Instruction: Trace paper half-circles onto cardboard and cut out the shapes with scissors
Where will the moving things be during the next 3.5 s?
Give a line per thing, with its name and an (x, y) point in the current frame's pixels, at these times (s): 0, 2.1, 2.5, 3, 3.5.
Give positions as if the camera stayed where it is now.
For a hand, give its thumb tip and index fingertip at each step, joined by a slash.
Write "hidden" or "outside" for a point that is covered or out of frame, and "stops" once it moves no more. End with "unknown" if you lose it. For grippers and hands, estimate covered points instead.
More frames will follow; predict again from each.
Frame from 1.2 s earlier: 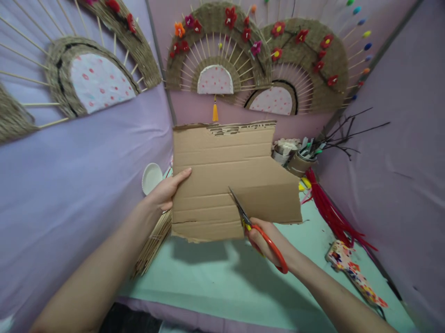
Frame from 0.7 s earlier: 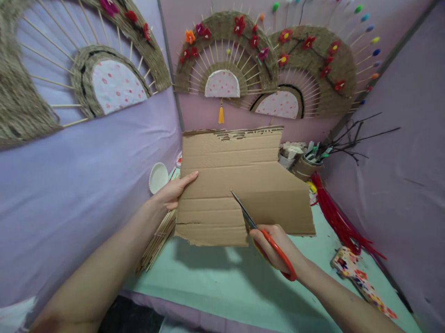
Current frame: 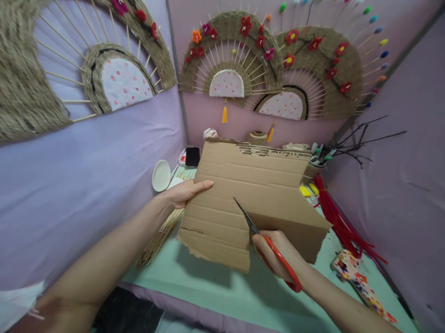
red and yellow scissors: (259, 238) (272, 266) (251, 242) (253, 239) (256, 236)
large cardboard sheet: (245, 196) (230, 159) (236, 160) (237, 164) (237, 166)
left hand: (213, 183)/(218, 187) (219, 183)/(215, 179) (227, 192)/(228, 189) (231, 197)/(233, 195) (237, 198)/(235, 197)
right hand: (250, 233)/(265, 256) (273, 268)/(264, 278) (247, 246)/(244, 253) (249, 242)/(247, 251) (249, 232)/(257, 250)

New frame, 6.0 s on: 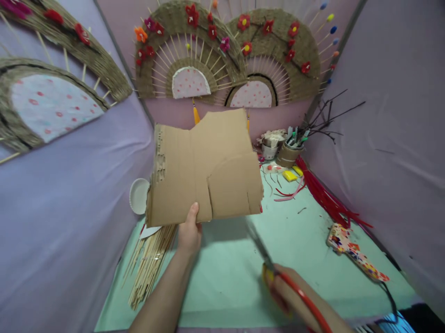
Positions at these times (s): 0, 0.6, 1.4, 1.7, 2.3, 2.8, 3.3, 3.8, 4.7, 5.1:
red and yellow scissors: hidden (297, 230) (293, 236) (320, 242) (370, 253) (427, 266) (288, 208) (273, 195) (274, 198) (259, 196)
large cardboard sheet: (203, 166) (224, 163) (244, 164) (198, 169) (219, 217) (238, 220) (247, 226) stops
small cardboard panel: hidden (254, 216) (265, 233) (285, 233) (316, 233) (346, 233) (252, 193) (225, 187) (237, 188) (223, 192)
left hand: (197, 203)/(189, 195) (206, 219)/(204, 209) (212, 223)/(215, 215) (183, 245)/(184, 230) (175, 242)/(175, 236) (198, 216)/(193, 221) (239, 229)/(237, 218) (218, 197)/(218, 194) (232, 203)/(234, 202) (210, 195)/(212, 198)

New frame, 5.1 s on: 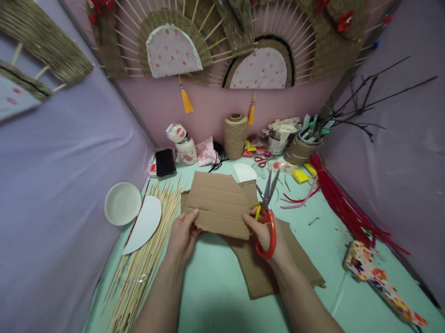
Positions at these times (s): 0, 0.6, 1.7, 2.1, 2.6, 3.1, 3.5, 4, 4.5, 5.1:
red and yellow scissors: (264, 211) (249, 229) (244, 255) (242, 266) (246, 267) (248, 269) (250, 267) (255, 268) (254, 272) (256, 274)
small cardboard panel: (219, 204) (189, 171) (213, 190) (219, 192) (225, 189) (229, 188) (230, 188) (228, 188) (232, 201) (233, 206)
left hand: (202, 211)/(205, 212) (204, 205)/(199, 202) (213, 223)/(214, 215) (217, 229)/(218, 222) (219, 230)/(220, 223) (223, 231)/(223, 223) (225, 231)/(224, 224) (225, 230)/(224, 225) (225, 228)/(225, 226) (227, 232)/(228, 230)
right hand: (246, 212)/(254, 214) (234, 235)/(241, 235) unknown

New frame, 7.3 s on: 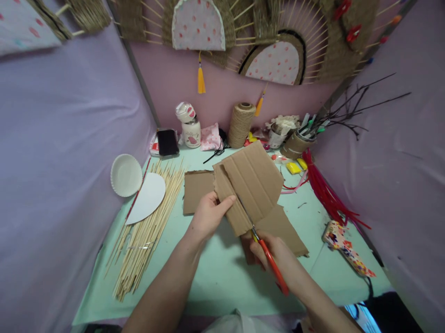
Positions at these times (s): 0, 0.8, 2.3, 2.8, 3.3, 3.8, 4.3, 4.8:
red and yellow scissors: (259, 239) (261, 233) (286, 258) (269, 244) (266, 239) (331, 218) (308, 226) (301, 253)
small cardboard panel: (248, 184) (251, 187) (238, 181) (250, 171) (254, 179) (265, 240) (266, 199) (238, 217)
narrow cardboard strip: hidden hidden (228, 191) (233, 190) (236, 196) (232, 226) (261, 171) (261, 171)
left hand: (236, 196)/(235, 198) (241, 197)/(240, 200) (233, 190)/(230, 188) (239, 195)/(236, 192) (240, 193)/(236, 188) (244, 219)/(249, 210) (224, 182)/(243, 192) (229, 193)/(229, 189)
right hand: (249, 243)/(255, 255) (248, 238)/(257, 245) (282, 272)/(287, 279) (264, 250)/(271, 265) (261, 253)/(265, 256) (306, 218)/(306, 219) (283, 218)/(283, 215) (313, 266)/(295, 270)

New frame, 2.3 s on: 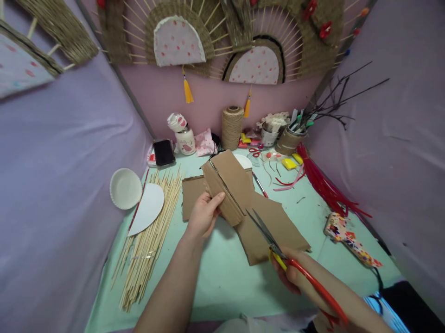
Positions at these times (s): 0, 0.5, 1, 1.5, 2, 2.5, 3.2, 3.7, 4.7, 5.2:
red and yellow scissors: (281, 254) (265, 242) (263, 238) (322, 211) (301, 220) (294, 249) (290, 257) (290, 245) (284, 245) (279, 232)
small cardboard panel: (229, 183) (240, 172) (245, 180) (260, 238) (259, 199) (232, 218) (248, 231) (253, 237) (252, 239) (249, 235)
narrow cardboard strip: (221, 194) (225, 192) (229, 198) (227, 228) (251, 171) (251, 171) (251, 171) hidden hidden hidden
left hand: (224, 192)/(223, 191) (231, 197)/(229, 194) (231, 195)/(229, 190) (237, 220)/(243, 210) (216, 186)/(236, 193) (222, 196)/(223, 192) (240, 211)/(242, 205) (246, 214)/(249, 210) (246, 216)/(248, 215) (243, 213)/(245, 211)
right hand: (278, 269)/(284, 275) (261, 249)/(269, 264) (259, 252)/(264, 255) (298, 213)/(300, 214) (276, 215)/(278, 212) (304, 260)/(292, 266) (298, 262)/(284, 276) (291, 249)/(286, 271) (282, 244)/(276, 266) (285, 227)/(276, 254)

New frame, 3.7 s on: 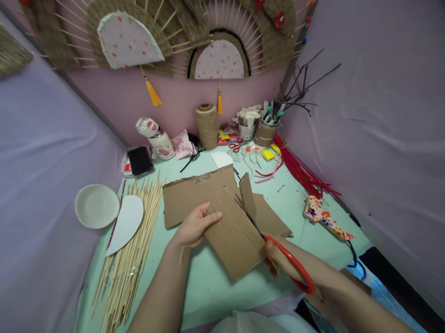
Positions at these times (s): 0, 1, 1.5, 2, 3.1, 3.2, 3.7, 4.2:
red and yellow scissors: (265, 239) (261, 238) (256, 227) (248, 195) (256, 185) (256, 186) (252, 188) (244, 191)
small cardboard panel: (232, 236) (232, 238) (228, 235) (224, 242) (214, 182) (214, 183) (210, 181) (192, 188)
printed cardboard scrap: (247, 194) (241, 193) hidden hidden (229, 219) stops
left hand: (223, 214)/(227, 209) (224, 217)/(227, 214) (220, 214)/(223, 210) (220, 220)/(225, 214) (202, 196)/(202, 191) (202, 196)/(201, 191) (210, 195)/(214, 192) (200, 191)/(203, 190)
right hand: (263, 243)/(265, 264) (257, 239)/(256, 260) (259, 221)/(257, 248) (230, 204)/(235, 205) (240, 183)/(246, 187) (239, 183)/(246, 187) (235, 185)/(242, 189) (232, 189)/(232, 195)

